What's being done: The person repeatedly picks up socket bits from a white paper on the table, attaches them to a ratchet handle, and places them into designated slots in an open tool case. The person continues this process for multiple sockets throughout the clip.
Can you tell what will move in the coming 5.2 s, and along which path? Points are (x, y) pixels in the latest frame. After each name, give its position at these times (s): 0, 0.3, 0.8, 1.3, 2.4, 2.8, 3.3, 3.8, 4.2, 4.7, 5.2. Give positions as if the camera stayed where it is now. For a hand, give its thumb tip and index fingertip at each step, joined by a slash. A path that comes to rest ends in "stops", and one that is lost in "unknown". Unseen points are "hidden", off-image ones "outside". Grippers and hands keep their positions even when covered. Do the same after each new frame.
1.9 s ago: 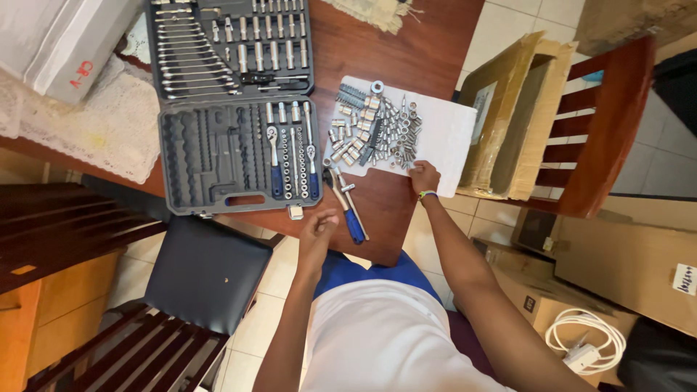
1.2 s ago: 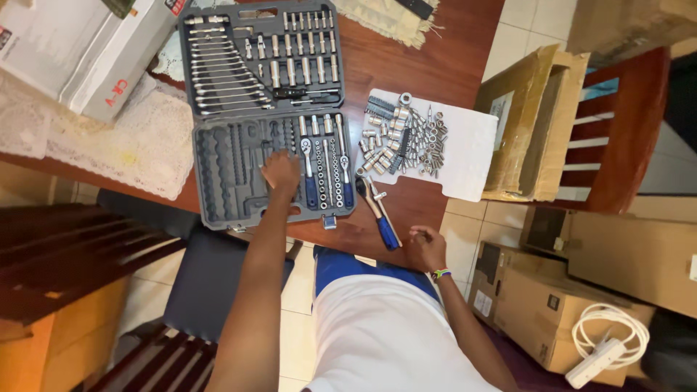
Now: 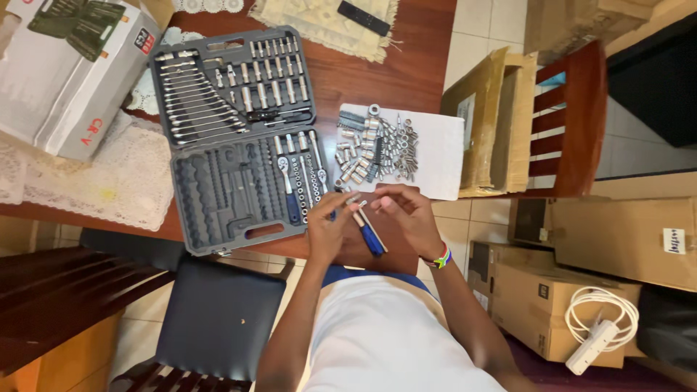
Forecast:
small silver socket bit: (360, 204) (393, 212) (405, 215) (412, 214) (412, 209) (409, 201) (422, 180) hidden hidden hidden hidden
left hand: (356, 206)/(355, 194) (395, 220)/(396, 201) (408, 223)/(408, 202) (415, 221)/(418, 199) (414, 218)/(408, 209) (406, 216)/(399, 206) (379, 211)/(377, 205) (358, 208)/(355, 206) (288, 180)/(287, 180) (275, 163)/(266, 165) (275, 164)/(269, 168)
right hand: (387, 203)/(379, 194) (404, 212)/(402, 202) (417, 217)/(413, 207) (422, 219)/(422, 207) (416, 213)/(409, 201) (409, 200)/(405, 195) (422, 179)/(425, 177) (420, 189)/(426, 178) (402, 222)/(400, 212) (387, 226)/(385, 215) (380, 221)/(378, 210)

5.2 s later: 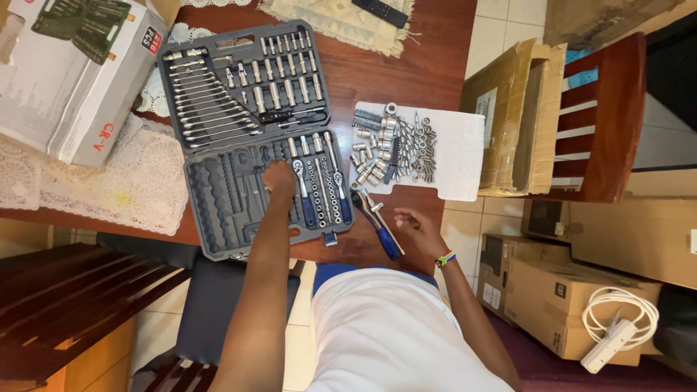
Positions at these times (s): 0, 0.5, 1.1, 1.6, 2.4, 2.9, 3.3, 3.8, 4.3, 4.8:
small silver socket bit: hidden (340, 172) (424, 236) (431, 242) (431, 245) (433, 245) (424, 242) (435, 192) (418, 175) (418, 180)
left hand: (287, 161)/(281, 165) (333, 170)/(347, 187) (428, 247)/(416, 248) (443, 257)/(435, 252) (436, 259)/(441, 248) (440, 257)/(441, 246) (431, 256)/(427, 237) (398, 240)/(385, 214) (386, 237)/(376, 219) (358, 227)/(347, 210)
right hand: (400, 224)/(397, 212) (403, 220)/(396, 204) (426, 245)/(426, 230) (455, 247)/(441, 238) (445, 259)/(446, 248) (449, 258)/(449, 247) (435, 250)/(435, 242) (439, 192)/(437, 190) (423, 174)/(424, 171) (424, 192)/(424, 186)

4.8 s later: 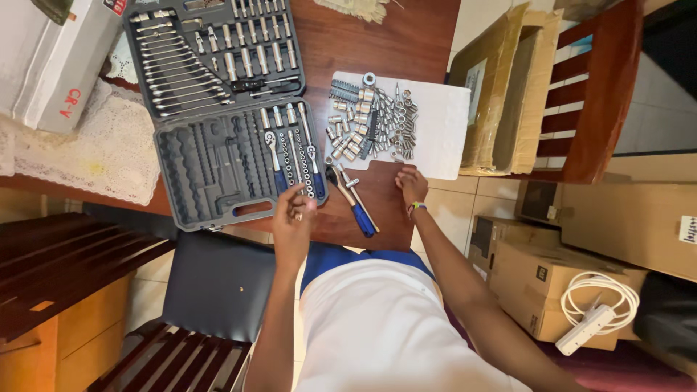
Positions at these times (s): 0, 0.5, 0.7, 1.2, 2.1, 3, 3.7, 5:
small silver socket bit: hidden hidden hidden hidden (297, 160) (349, 234) (369, 238) (421, 156)
left hand: (313, 206)/(304, 188) (269, 177)/(268, 174) (253, 147)/(252, 145) (253, 131)/(252, 131) (296, 163)/(296, 157) (347, 242)/(344, 229) (364, 248)/(362, 231) (373, 224)/(372, 215)
right hand: (402, 175)/(403, 168) (393, 177)/(393, 171) (374, 183)/(373, 178) (355, 198)/(353, 192) (345, 194)/(342, 185) (362, 238)/(362, 225) (378, 245)/(379, 231) (420, 156)/(424, 154)

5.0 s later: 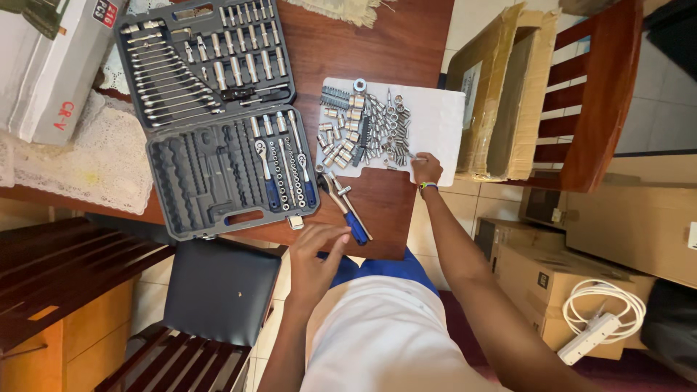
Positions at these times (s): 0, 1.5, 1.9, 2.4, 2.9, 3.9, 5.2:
small silver socket bit: (414, 158) (416, 140) (414, 134) hidden hidden hidden hidden
left hand: (346, 237)/(345, 228) (363, 225)/(363, 218) (338, 224)/(338, 216) (275, 183)/(275, 180) (245, 139)/(242, 139) (240, 117)/(239, 118) (321, 240)/(331, 240)
right hand: (412, 158)/(417, 156) (418, 142)/(420, 143) (416, 134)/(416, 133) (362, 185)/(366, 191) (314, 212)/(317, 213) (337, 209)/(336, 208) (338, 256)/(347, 246)

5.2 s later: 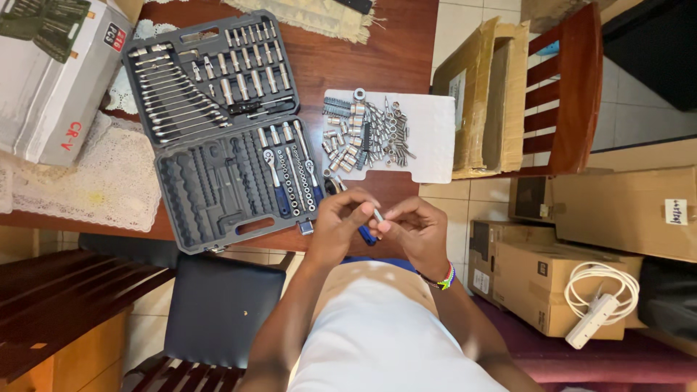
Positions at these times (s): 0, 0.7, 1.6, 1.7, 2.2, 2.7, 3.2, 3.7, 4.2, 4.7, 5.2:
small silver socket bit: (378, 216) (380, 240) (401, 199) (412, 191) (415, 152) (412, 151) (408, 157) stops
left hand: (370, 209)/(376, 211) (378, 231)/(386, 244) (397, 204)/(395, 186) (396, 206)/(397, 191) (378, 206)/(378, 195) (371, 208)/(370, 198) (286, 181)/(284, 178) (248, 138)/(243, 137) (248, 144)/(247, 144) (245, 122)/(245, 121) (311, 164)/(318, 166)
right hand: (383, 226)/(390, 217) (380, 250)/(397, 238) (406, 200)/(406, 193) (414, 188)/(413, 184) (419, 150)/(423, 149) (416, 144)/(415, 140) (400, 182)/(401, 181) (340, 196)/(337, 191) (331, 180)/(328, 177) (339, 180)/(334, 175) (347, 179)/(346, 162)

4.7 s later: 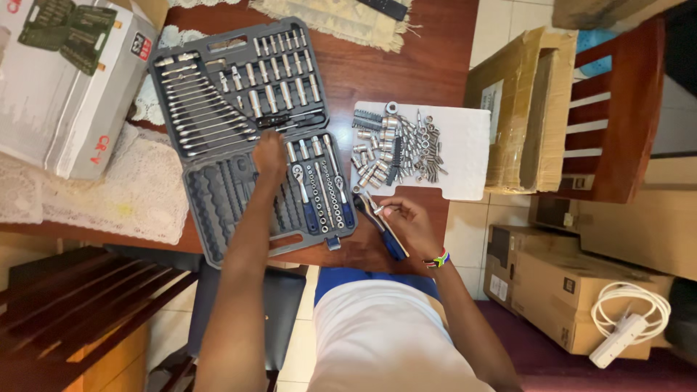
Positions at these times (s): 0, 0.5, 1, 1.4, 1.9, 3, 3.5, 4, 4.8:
small silver socket bit: hidden (371, 211) (416, 255) (428, 292) (441, 313) (454, 276) (449, 205) (449, 184) hidden
left hand: (281, 138)/(280, 137) (368, 206)/(373, 207) (408, 256)/(410, 252) (433, 282)/(432, 296) (442, 302)/(446, 318) (451, 282)/(452, 272) (456, 279)/(453, 253) (448, 270)/(445, 251) (312, 202)/(309, 197)
right hand: (386, 212)/(381, 205) (407, 224)/(404, 205) (425, 261)/(427, 250) (425, 301)/(443, 278) (433, 323)/(459, 310) (451, 280)/(457, 268) (447, 207)/(448, 206) (449, 181)/(451, 182) (431, 235)/(429, 231)

